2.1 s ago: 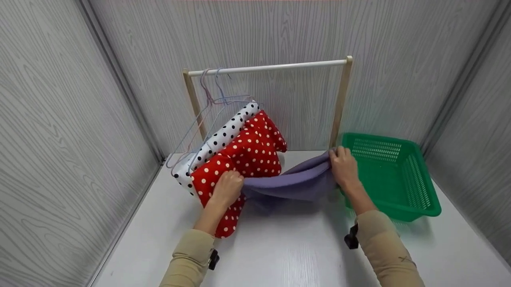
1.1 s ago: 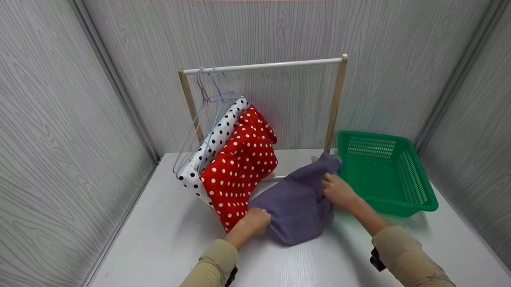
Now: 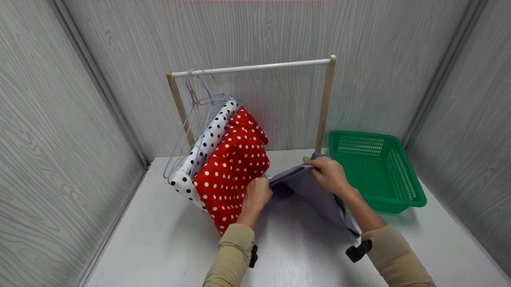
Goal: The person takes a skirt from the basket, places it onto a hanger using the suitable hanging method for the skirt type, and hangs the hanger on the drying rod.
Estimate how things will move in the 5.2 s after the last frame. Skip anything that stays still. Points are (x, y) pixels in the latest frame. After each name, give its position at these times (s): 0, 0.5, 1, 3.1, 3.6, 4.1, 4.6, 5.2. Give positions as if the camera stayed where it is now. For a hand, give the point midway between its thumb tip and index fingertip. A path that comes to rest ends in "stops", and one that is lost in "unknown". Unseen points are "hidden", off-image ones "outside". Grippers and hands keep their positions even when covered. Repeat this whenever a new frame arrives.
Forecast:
purple skirt: (311, 190) (312, 197) (300, 200) hidden (291, 212) (289, 211) (291, 210) (295, 210)
left hand: (262, 184) (256, 180) (260, 164) unknown
right hand: (305, 163) (320, 190) (280, 232) (330, 190) (337, 190) (312, 214) (335, 218) (341, 222)

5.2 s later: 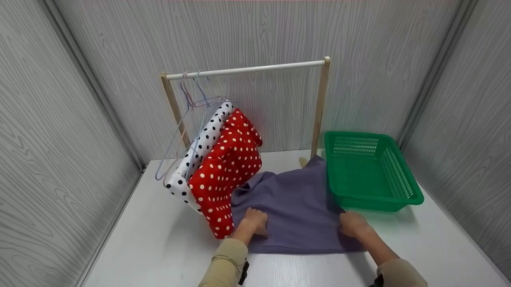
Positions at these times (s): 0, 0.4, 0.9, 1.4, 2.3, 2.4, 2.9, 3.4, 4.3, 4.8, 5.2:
light blue wire hanger: (185, 128) (185, 128) (185, 128) (185, 128) (185, 128) (185, 128) (186, 127) (186, 127) (177, 121) (167, 134) (168, 143)
left hand: (261, 225) (262, 225) (265, 226) (271, 202) (167, 132) (168, 136) (172, 149) (175, 141) (168, 148) (161, 168) (163, 186)
right hand: (339, 223) (341, 224) (329, 221) (305, 216) stops

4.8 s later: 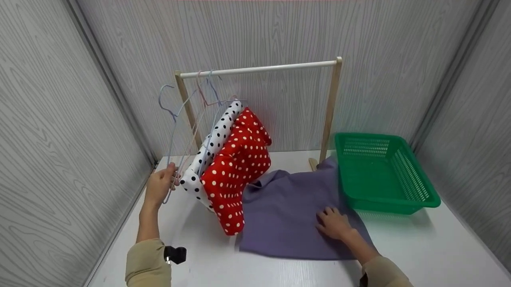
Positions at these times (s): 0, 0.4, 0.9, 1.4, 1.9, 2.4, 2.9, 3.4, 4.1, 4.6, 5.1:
purple skirt: (299, 214) (299, 214) (299, 214) (299, 214) (299, 214) (299, 214) (299, 214) (299, 214) (304, 213) (309, 213) (311, 211)
light blue wire hanger: (180, 132) (181, 141) (168, 150) (168, 158) (190, 157) (207, 155) (250, 158) (262, 156) (267, 161) (273, 169) (267, 167)
left hand: (174, 164) (176, 182) (174, 188) (174, 197) (190, 194) (204, 194) (229, 199) (250, 198) (255, 190) (254, 194) (252, 197)
right hand: (314, 215) (314, 215) (315, 215) (315, 215) (315, 214) (316, 214) (316, 215) (298, 217) (261, 235) (244, 235) (258, 217)

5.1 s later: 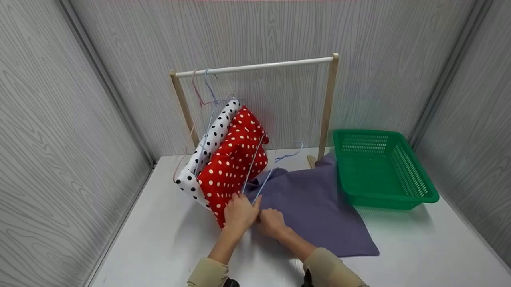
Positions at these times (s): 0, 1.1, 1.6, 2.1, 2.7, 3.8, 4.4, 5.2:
purple skirt: (310, 209) (316, 199) (321, 206) (317, 206) (315, 207) (314, 208) (310, 210) (298, 212)
light blue wire hanger: (264, 166) (265, 176) (273, 179) (278, 185) (282, 192) (283, 202) (291, 202) (301, 201)
left hand: (249, 196) (255, 201) (268, 202) (273, 210) (272, 221) (271, 189) (263, 194) (247, 200)
right hand: (256, 216) (318, 172) (300, 184) (273, 210) (281, 193) (287, 190) (290, 184) (302, 184)

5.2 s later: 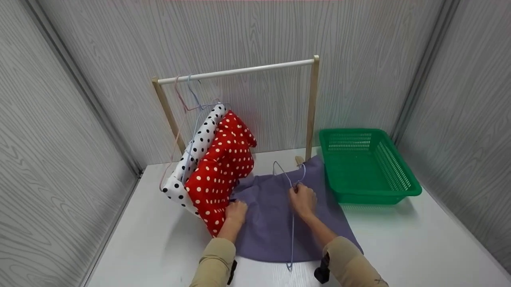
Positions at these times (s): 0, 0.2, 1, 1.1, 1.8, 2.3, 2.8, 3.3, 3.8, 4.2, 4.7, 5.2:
light blue wire hanger: (291, 203) (296, 202) (286, 198) (285, 198) (274, 196) (274, 196) (275, 196) (278, 194) (280, 193) stops
left hand: (238, 205) (235, 203) (281, 214) (279, 213) (271, 211) (269, 211) (271, 207) (275, 208) (276, 208) stops
right hand: (291, 186) (294, 184) (286, 180) (284, 179) (285, 170) (285, 169) (278, 184) (275, 164) (274, 167) (282, 152) (280, 148) (285, 157)

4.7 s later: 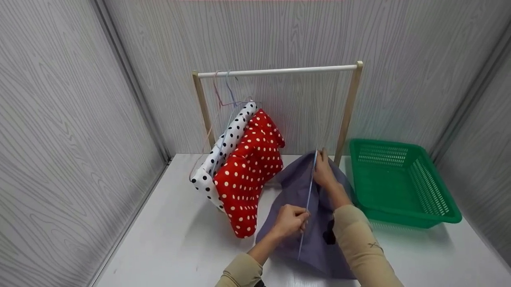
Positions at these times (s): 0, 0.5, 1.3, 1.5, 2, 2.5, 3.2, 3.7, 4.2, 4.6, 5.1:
light blue wire hanger: (309, 198) (310, 196) (306, 189) (304, 185) (307, 186) (312, 186) (318, 191) (324, 193) (330, 190) (329, 187) (324, 188)
left hand: (304, 214) (305, 213) (303, 201) (302, 195) (302, 197) (299, 212) (307, 197) (293, 188) (300, 199) (301, 213) (304, 207)
right hand: (309, 152) (313, 161) (310, 161) (308, 158) (299, 157) (304, 156) (304, 157) (313, 161) (317, 154) (318, 150) (314, 155)

